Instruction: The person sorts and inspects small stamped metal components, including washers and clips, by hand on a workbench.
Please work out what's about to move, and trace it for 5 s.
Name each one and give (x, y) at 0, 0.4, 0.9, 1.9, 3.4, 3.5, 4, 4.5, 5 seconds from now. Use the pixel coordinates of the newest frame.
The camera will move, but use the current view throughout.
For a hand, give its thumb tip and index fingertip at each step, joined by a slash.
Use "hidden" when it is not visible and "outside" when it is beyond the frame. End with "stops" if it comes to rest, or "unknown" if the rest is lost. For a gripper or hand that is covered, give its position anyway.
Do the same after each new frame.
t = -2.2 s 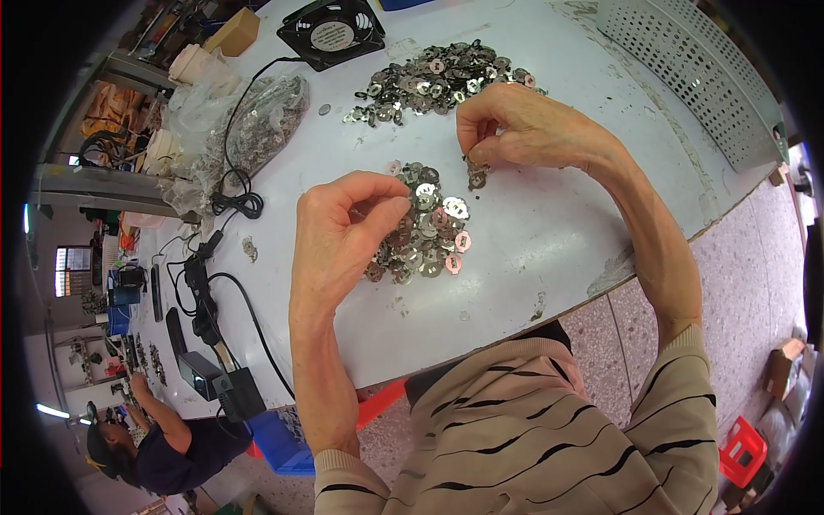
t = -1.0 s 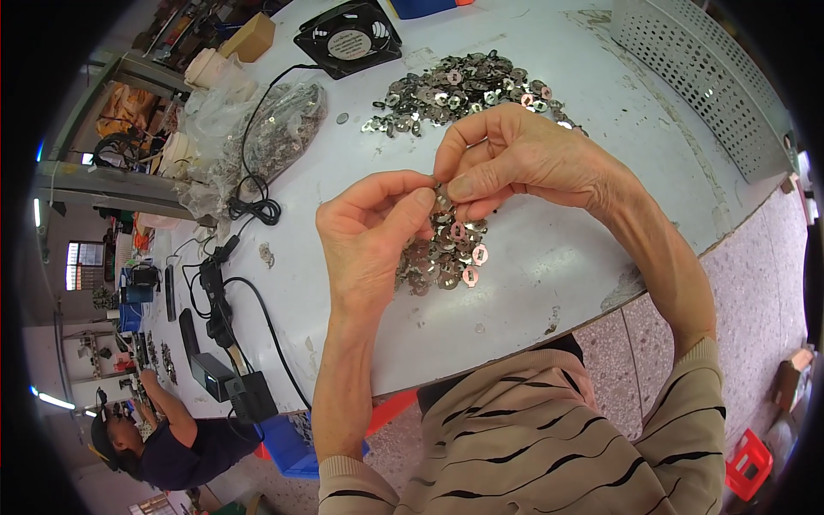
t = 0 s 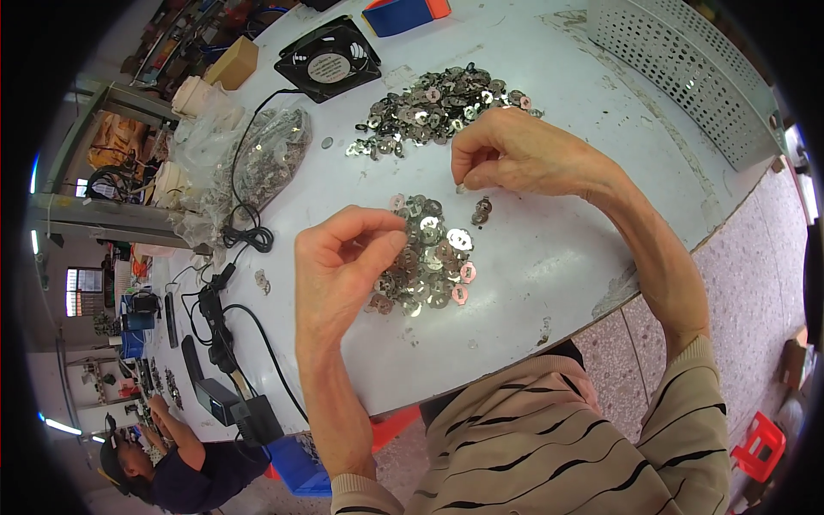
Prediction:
small stamped metal washer: (460, 188) (430, 203) (426, 211) (390, 207) hidden hidden hidden hidden hidden
small stamped metal washer: hidden hidden hidden hidden hidden hidden hidden (445, 182) (420, 196)
left hand: (401, 243)/(403, 226) (427, 230)/(424, 205) (421, 223)/(416, 208) (379, 210)/(385, 203) (395, 222)/(395, 223) (393, 223)/(393, 224) (424, 207)/(419, 212) (433, 202)/(431, 192) (420, 207)/(415, 196)
right hand: (479, 184)/(477, 183) (444, 200)/(440, 203) (439, 208)/(434, 205) (453, 197)/(441, 184) (456, 203)/(444, 196) (453, 204)/(442, 198) (475, 192)/(470, 187) (459, 163)/(455, 158) (431, 181)/(428, 177)

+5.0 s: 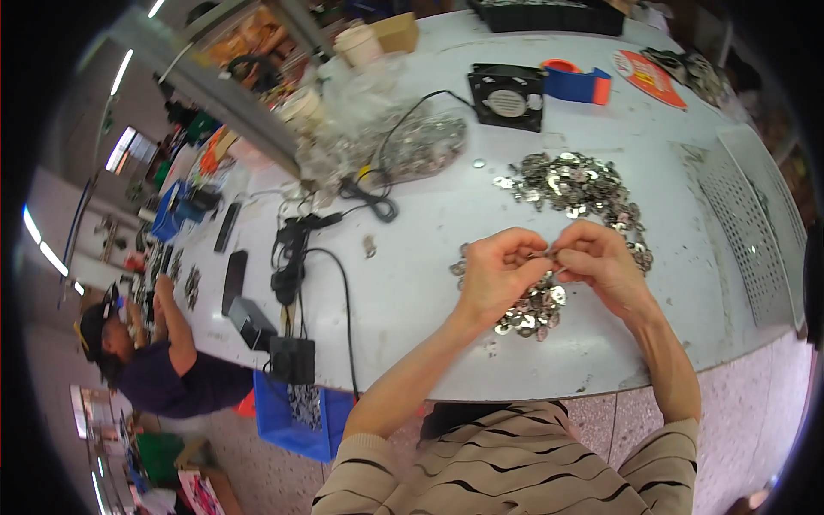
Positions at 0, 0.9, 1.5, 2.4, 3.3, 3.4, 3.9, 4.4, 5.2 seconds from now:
left hand: (546, 261)/(545, 251) (541, 262)/(542, 248) (538, 252)/(541, 255) (539, 261)/(544, 254) (514, 235)/(524, 235) (514, 235)/(524, 236) (516, 259)/(521, 258) (517, 252)/(515, 248) (544, 276)/(546, 260)
right hand: (565, 249)/(562, 244) (558, 254)/(555, 249) (558, 262)/(551, 256) (559, 261)/(553, 255) (564, 256)/(560, 253) (563, 257)/(559, 253) (562, 262)/(560, 258) (571, 275)/(578, 259) (577, 246)/(572, 239)

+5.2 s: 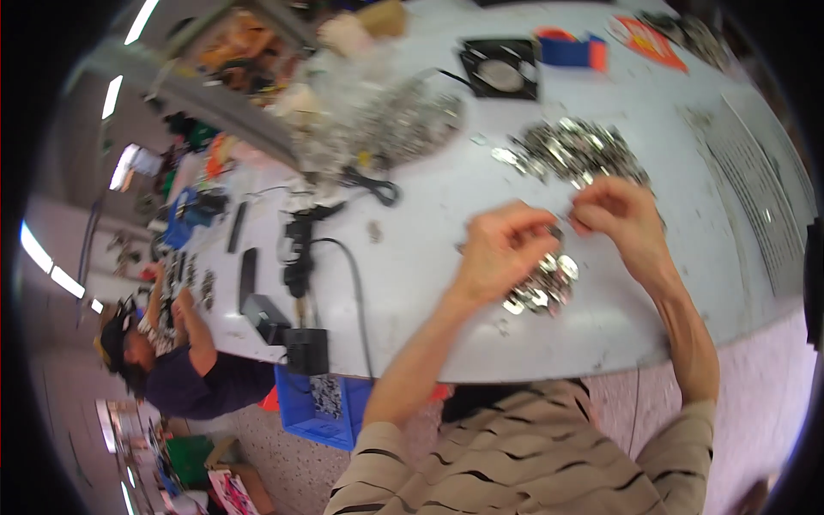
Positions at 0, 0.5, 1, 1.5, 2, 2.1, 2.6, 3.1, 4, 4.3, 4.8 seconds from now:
small stamped metal washer: (570, 216) (556, 219) (546, 222) hidden hidden hidden hidden hidden hidden hidden hidden
small stamped metal washer: hidden hidden hidden hidden hidden hidden hidden hidden (525, 195) (514, 195) (505, 211)
left hand: (550, 245)/(551, 228) (552, 239)/(550, 228) (534, 219)/(540, 212) (529, 249)/(526, 245) (534, 243)/(531, 237) (530, 234)/(528, 227) (474, 181)/(468, 169) (509, 197)/(510, 186) (515, 195)/(514, 181) (502, 189)/(508, 185) (494, 200)/(500, 193)
right hand: (582, 211)/(575, 205) (570, 219)/(561, 213) (566, 237)/(554, 218) (610, 192)/(605, 180) (597, 193)/(588, 176) (595, 193)/(587, 177) (555, 181)/(555, 167) (557, 175)/(564, 170) (535, 201)/(532, 195) (539, 190)/(537, 187) (549, 190)/(546, 181)

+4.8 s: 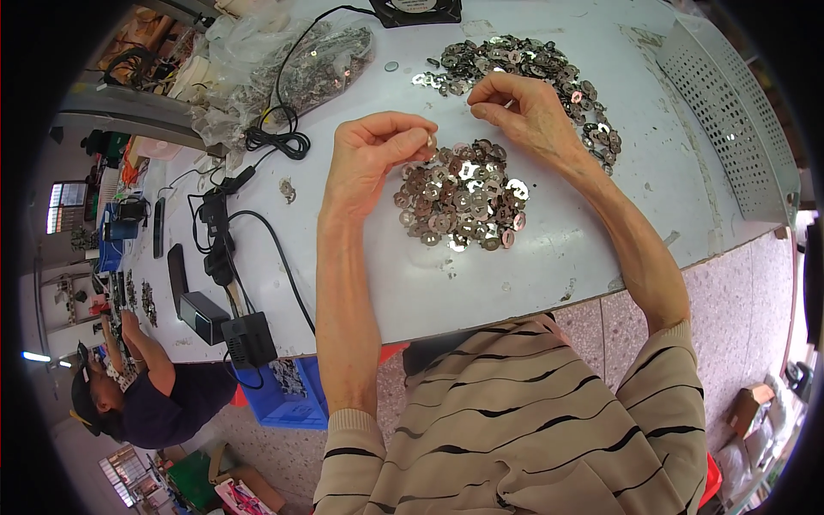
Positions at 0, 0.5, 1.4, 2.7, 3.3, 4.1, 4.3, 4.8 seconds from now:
small stamped metal washer: hidden hidden (448, 94) (440, 116) (420, 145) hidden hidden hidden
left hand: (416, 129)/(422, 120) (408, 138)/(411, 128) (429, 125)/(422, 103) (436, 117)/(436, 108) (414, 135)/(418, 130) (393, 117)/(393, 114) (405, 119)/(403, 114) (436, 131)/(433, 112)
right hand: (479, 111)/(475, 102) (441, 74)/(436, 68) (464, 86)/(455, 92) (450, 118)/(446, 119) (474, 98)/(468, 91) (448, 87)/(450, 80) (466, 78)/(468, 77) (472, 83)/(467, 91)

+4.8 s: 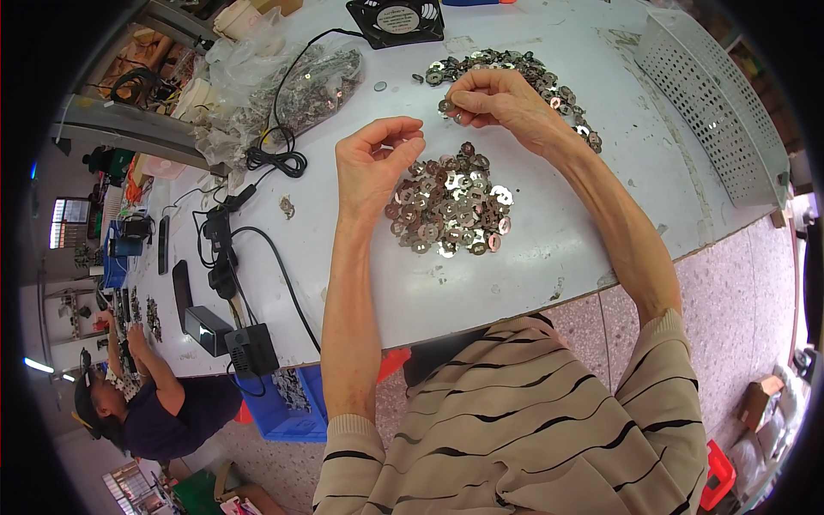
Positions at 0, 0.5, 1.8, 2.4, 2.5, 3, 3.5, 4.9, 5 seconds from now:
small stamped metal washer: (447, 107) (430, 127) (432, 140) (431, 138) (431, 138) (428, 133) (443, 129) (441, 138) (441, 139)
right hand: (453, 97)/(450, 104) (439, 117)/(436, 127) (452, 138)/(446, 140) (448, 139)/(447, 143) (447, 140)/(447, 143) (444, 139)/(443, 140) (443, 120)/(436, 115) (444, 129)/(436, 126) (444, 131)/(436, 128)

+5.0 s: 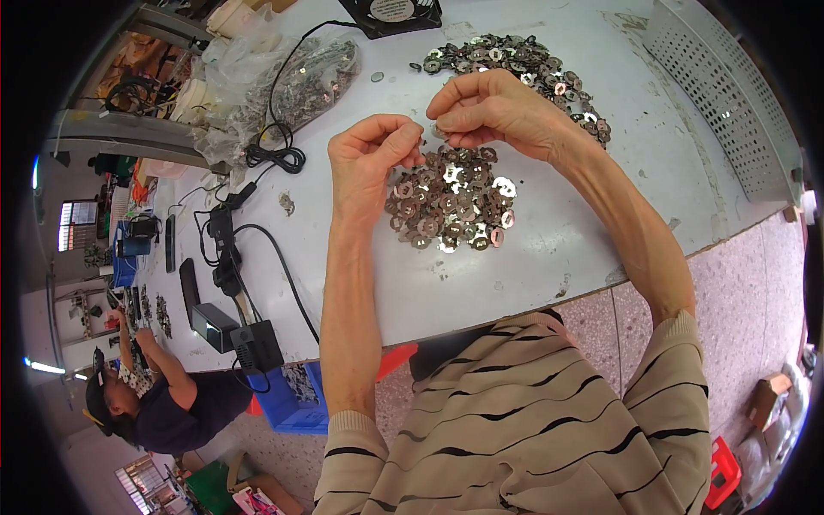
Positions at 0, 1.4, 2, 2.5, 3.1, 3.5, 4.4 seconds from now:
small stamped metal washer: hidden (428, 81) (424, 107) (402, 120) (394, 138) hidden hidden
left hand: (414, 129)/(417, 128) (381, 117)/(379, 118) (409, 125)/(405, 107) (386, 122)/(396, 115) (382, 136)/(392, 126) (395, 151)/(403, 148) (402, 136)/(405, 130)
right hand: (442, 121)/(434, 118) (439, 71)/(428, 72) (433, 112)/(428, 107) (426, 122)/(416, 109) (467, 90)/(454, 79) (468, 108)/(460, 96) (458, 122)/(449, 113)

